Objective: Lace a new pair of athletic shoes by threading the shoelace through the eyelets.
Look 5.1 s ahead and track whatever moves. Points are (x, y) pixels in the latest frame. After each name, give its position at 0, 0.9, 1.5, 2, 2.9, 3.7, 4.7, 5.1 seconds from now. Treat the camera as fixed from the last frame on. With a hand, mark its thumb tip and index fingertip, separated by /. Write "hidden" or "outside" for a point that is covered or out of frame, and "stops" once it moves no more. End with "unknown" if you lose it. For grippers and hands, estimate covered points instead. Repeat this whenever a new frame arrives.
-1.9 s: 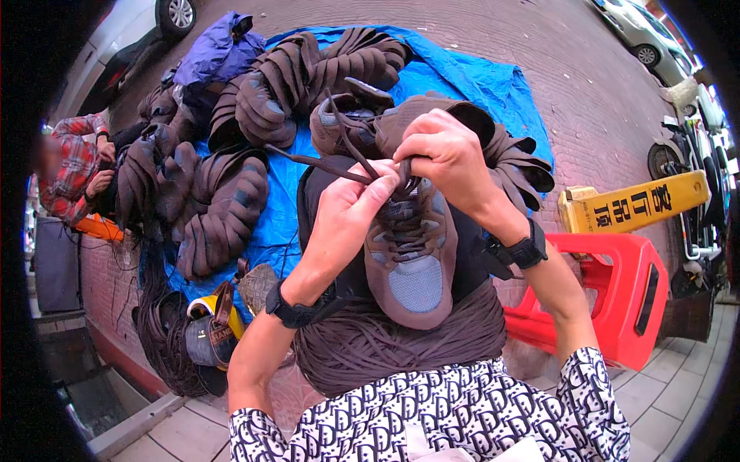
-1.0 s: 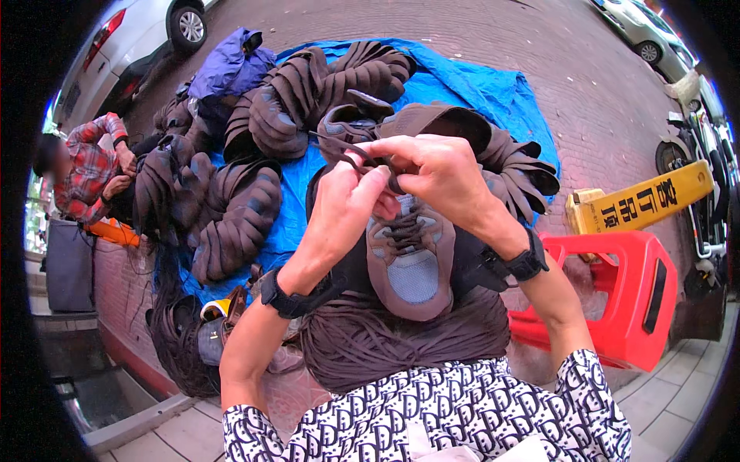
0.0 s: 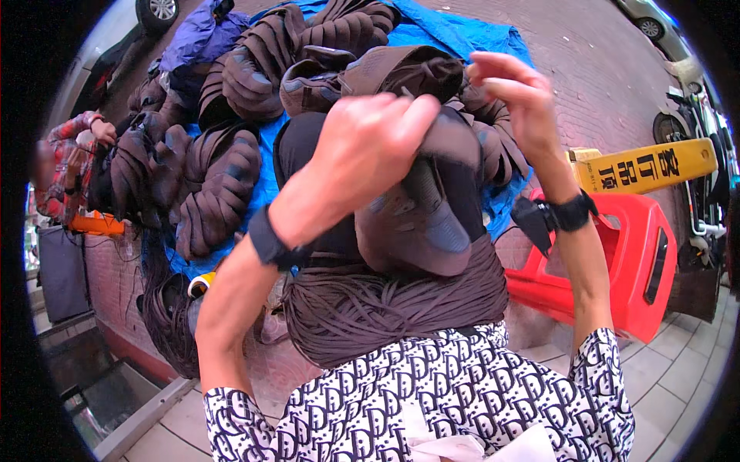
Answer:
brown and blue shoe upper: (437, 136) (433, 139) (455, 113) (419, 87) (444, 81) stops
brown and blue shoe upper: (410, 219) (437, 229) (417, 207) (410, 209) (407, 208) (396, 206) stops
dark brown shoelace: (423, 106) (406, 95) hidden hidden hidden hidden hidden hidden
dark brown shoelace: hidden hidden hidden hidden hidden hidden (442, 279) (509, 216)
stack of nested brown shoe uppers: (393, 72) (393, 72) (413, 88) (387, 78) (400, 72) stops
left hand: (411, 133)/(423, 113) (425, 223)/(436, 194) (424, 267)/(432, 238) (388, 62)/(374, 55) (386, 196)/(377, 178) (370, 171)/(374, 152) (421, 298)/(428, 287) (460, 279)/(459, 272)
right hand: (488, 90)/(474, 53) (408, 158)/(397, 140) (515, 108)/(503, 106) (462, 69)/(454, 67) (383, 129)/(380, 121) (470, 217)/(467, 198) (465, 282)/(466, 275) (577, 161)/(578, 158)

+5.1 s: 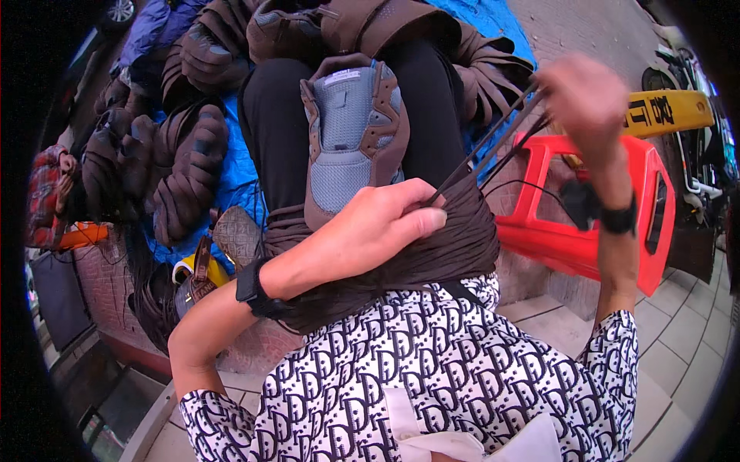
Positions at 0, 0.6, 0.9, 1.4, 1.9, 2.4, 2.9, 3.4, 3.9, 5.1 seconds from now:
dark brown shoelace: (486, 144) (454, 61) (390, 119) (364, 128) (342, 151) (365, 146) (364, 144) (360, 147) (358, 147) (350, 143)
left hand: (435, 219)/(434, 213) (221, 71)/(241, 90) (264, 123)/(271, 121) (293, 151)/(305, 153) (346, 152)/(371, 142) (329, 194)/(335, 162) (340, 152)/(342, 133) (336, 147)/(340, 136) (337, 147)/(341, 136) (332, 151)/(336, 135)
right hand: (560, 86)/(560, 81) (621, 98)/(622, 102) (527, 72)/(512, 41) (433, 126)/(427, 116) (352, 163)/(350, 146) (391, 142)/(392, 136) (387, 142)/(388, 134) (380, 147)/(380, 138) (374, 144)/(379, 138) (368, 142)/(364, 131)

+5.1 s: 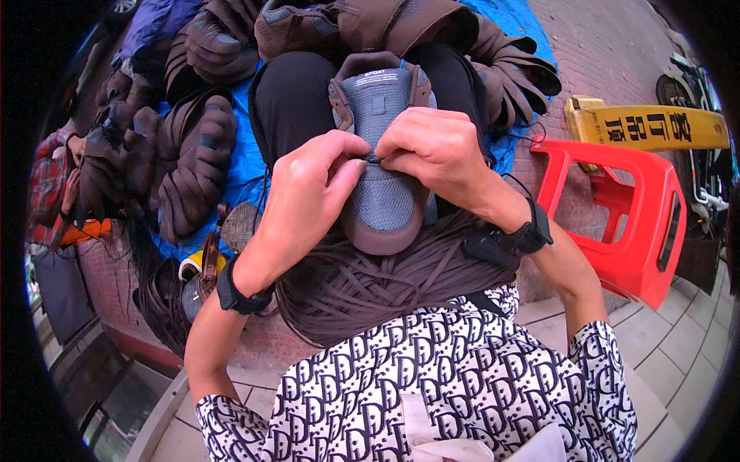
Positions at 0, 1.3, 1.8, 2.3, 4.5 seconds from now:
dark brown shoelace: (373, 159) (374, 166) (375, 166) (360, 178) (470, 96)
left hand: (355, 167)/(359, 151) (356, 162)/(350, 153) (356, 163)/(353, 155) (340, 179)/(350, 181) (272, 95)/(293, 98)
right hand: (391, 159)/(388, 149) (390, 162)/(386, 148) (388, 165)/(387, 149) (373, 170)/(377, 162) unknown

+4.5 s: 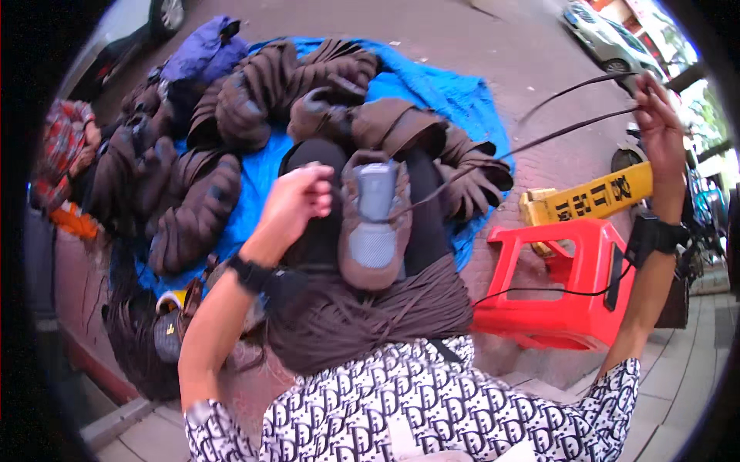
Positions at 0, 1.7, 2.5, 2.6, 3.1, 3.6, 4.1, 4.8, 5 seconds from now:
brown and blue shoe upper: (373, 219) (373, 219) (373, 219) (373, 219) (373, 219) (373, 219) (373, 219) (388, 242) (388, 242)
dark brown shoelace: (445, 185) (393, 275) (401, 235) (400, 244) (456, 359) (400, 251) (378, 226) (373, 244) (380, 243)

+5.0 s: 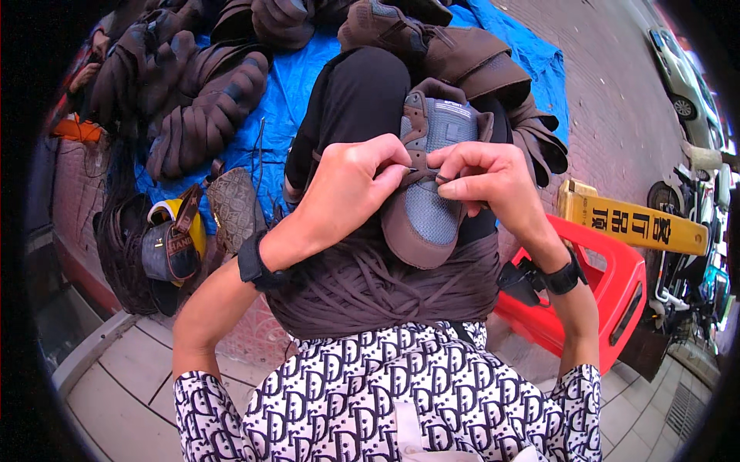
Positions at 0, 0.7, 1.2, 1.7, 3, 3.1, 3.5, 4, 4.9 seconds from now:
brown and blue shoe upper: (431, 176) (430, 172) (426, 161) (432, 158) (435, 162) (434, 163) (437, 162) (446, 161) (452, 153)
dark brown shoelace: (421, 174) (417, 179) (421, 187) (413, 171) (397, 166) (401, 162) (401, 154) (421, 143) (419, 160)
left hand: (400, 169)/(401, 162) (396, 176)/(400, 169) (395, 172)/(398, 167) (395, 163)/(417, 135) (382, 165)/(388, 152) (380, 165)/(385, 153) (382, 160)/(385, 151) (419, 154)/(412, 147) (434, 109)/(427, 110)
right hand: (446, 188)/(446, 179) (439, 203)/(440, 193) (427, 196)/(430, 185) (432, 178)/(431, 172) (416, 161)/(414, 153) (417, 162)/(419, 149) (409, 153)/(406, 142) (434, 141)/(433, 130) (455, 187)/(453, 178)

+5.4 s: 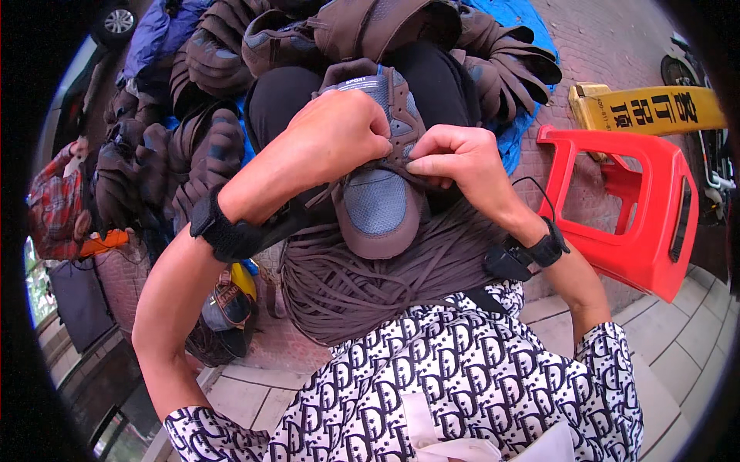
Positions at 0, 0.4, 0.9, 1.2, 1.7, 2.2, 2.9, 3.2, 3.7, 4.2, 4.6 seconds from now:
dark brown shoelace: (393, 165) (402, 157) (399, 156) (396, 151) (393, 153) (368, 164) (357, 153) (362, 158) (372, 145) (379, 142) (391, 157)
left hand: (378, 142)/(373, 131) (388, 142)/(383, 129) (389, 141)/(393, 133) (379, 145)/(388, 137) (383, 152)/(392, 146) (350, 134)/(358, 120) (331, 97)/(339, 73) (339, 102)/(343, 78) (363, 124)/(373, 120) (353, 116)/(373, 122) (362, 126)/(385, 118)
right hand: (416, 167)/(416, 163) (418, 152)/(425, 153) (412, 166)/(407, 131) (404, 159)/(394, 126) (410, 154)/(416, 135) (371, 157)/(382, 137) (350, 132)/(349, 120) (346, 128)/(345, 126) (353, 108)/(359, 101) (351, 106)/(338, 101) (358, 119)/(334, 123)

